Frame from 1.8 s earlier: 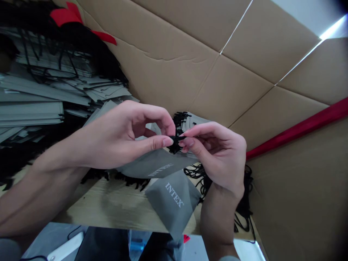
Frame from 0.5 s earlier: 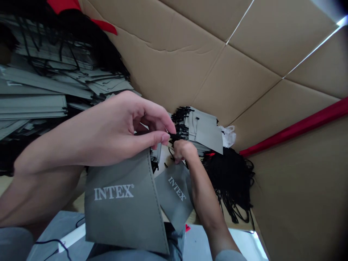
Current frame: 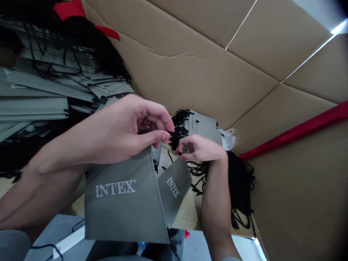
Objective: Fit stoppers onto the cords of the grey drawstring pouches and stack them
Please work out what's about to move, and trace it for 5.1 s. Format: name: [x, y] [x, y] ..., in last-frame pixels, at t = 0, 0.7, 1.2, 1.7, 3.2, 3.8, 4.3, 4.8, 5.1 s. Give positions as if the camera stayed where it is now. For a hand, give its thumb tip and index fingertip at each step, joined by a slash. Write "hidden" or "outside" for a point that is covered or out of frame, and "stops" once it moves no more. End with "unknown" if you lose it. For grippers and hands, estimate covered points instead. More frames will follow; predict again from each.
grey INTEX drawstring pouch: [125, 197] [118, 204] [122, 204] [153, 174] [169, 168] [169, 167] [168, 173] [170, 178] [170, 180]
grey INTEX drawstring pouch: [173, 188] [188, 178] [191, 177] [193, 173] [190, 183] stops
small black cord stopper: hidden [183, 154] [184, 156] [182, 138] [188, 139] [190, 140] [185, 145] [185, 148] [184, 151]
left hand: [173, 137]/[174, 139] [172, 143]/[183, 149] [173, 147]/[183, 154] [180, 143]/[177, 142] [180, 137]/[183, 143] [184, 139]/[185, 144] [176, 145]/[177, 153] [172, 150]/[183, 165] [172, 147]/[175, 158]
right hand: [179, 160]/[180, 156] [181, 161]/[180, 160] [182, 161]/[182, 161] [184, 143]/[183, 141] [195, 138]/[189, 146] [198, 143]/[196, 147] [191, 148]/[188, 152] [192, 149]/[188, 156] [190, 150]/[188, 158]

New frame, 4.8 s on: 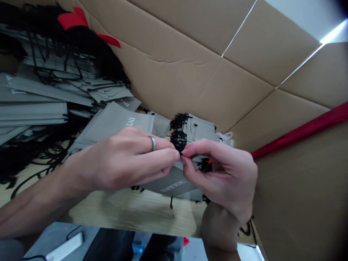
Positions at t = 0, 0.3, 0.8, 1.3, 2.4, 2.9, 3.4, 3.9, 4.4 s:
grey INTEX drawstring pouch: [166, 184] [166, 186] [159, 189] [170, 176] [148, 197] [131, 210] [160, 164] [127, 206] [129, 219]
small black cord stopper: [181, 154] [180, 157] [182, 153] [182, 155] [182, 159] [182, 158] [180, 154] [180, 165] [180, 164]
left hand: [168, 155]/[179, 171] [169, 153]/[171, 164] [176, 150]/[176, 160] [173, 153]/[173, 161] [165, 155]/[157, 175] [171, 160]/[153, 178] [168, 149]/[176, 159] [167, 159]/[151, 172] [165, 159]/[144, 173]
right hand: [189, 154]/[184, 162] [186, 155]/[184, 164] [187, 155]/[188, 159] [188, 154]/[188, 163] [179, 162]/[184, 161] [173, 173]/[185, 157] [180, 158]/[183, 158] [179, 168]/[182, 168] [169, 179]/[184, 166]

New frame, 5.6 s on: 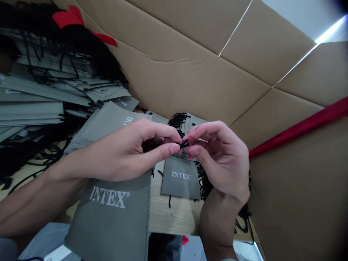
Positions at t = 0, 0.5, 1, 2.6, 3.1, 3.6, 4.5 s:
grey INTEX drawstring pouch: [111, 214] [122, 212] [127, 206] [139, 196] [179, 146] [170, 129] [175, 165]
small black cord stopper: [183, 144] [178, 146] [171, 145] hidden [199, 108] [159, 162] [185, 143]
left hand: [180, 148]/[180, 160] [174, 150]/[169, 164] [165, 149]/[159, 163] [176, 141]/[168, 157] [171, 137]/[173, 123] [173, 121]/[173, 129] [189, 147]/[184, 143]
right hand: [180, 154]/[190, 141] [182, 149]/[179, 146] [176, 143]/[170, 152] [140, 199]/[178, 195] [199, 130]/[204, 126] [164, 158]/[159, 167] [182, 149]/[191, 160]

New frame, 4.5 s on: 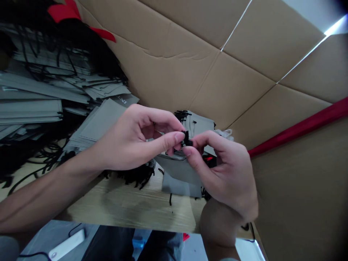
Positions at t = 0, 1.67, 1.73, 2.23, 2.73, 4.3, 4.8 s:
grey INTEX drawstring pouch: [177, 164] [136, 110] [134, 113] [123, 128] [129, 128] [123, 129] [119, 130]
small black cord stopper: [187, 141] [176, 100] [168, 103] hidden hidden hidden hidden
left hand: [191, 144]/[186, 140] [125, 97]/[114, 105] [119, 100]/[108, 106] [119, 99]/[96, 97] [128, 122]/[125, 123] [105, 117]/[94, 104] [104, 119]/[97, 110]
right hand: [184, 147]/[193, 158] [153, 120]/[158, 120] [148, 121]/[157, 119] [161, 113]/[164, 117] [148, 127]/[155, 128] [150, 106]/[147, 108] [147, 109]/[144, 113]

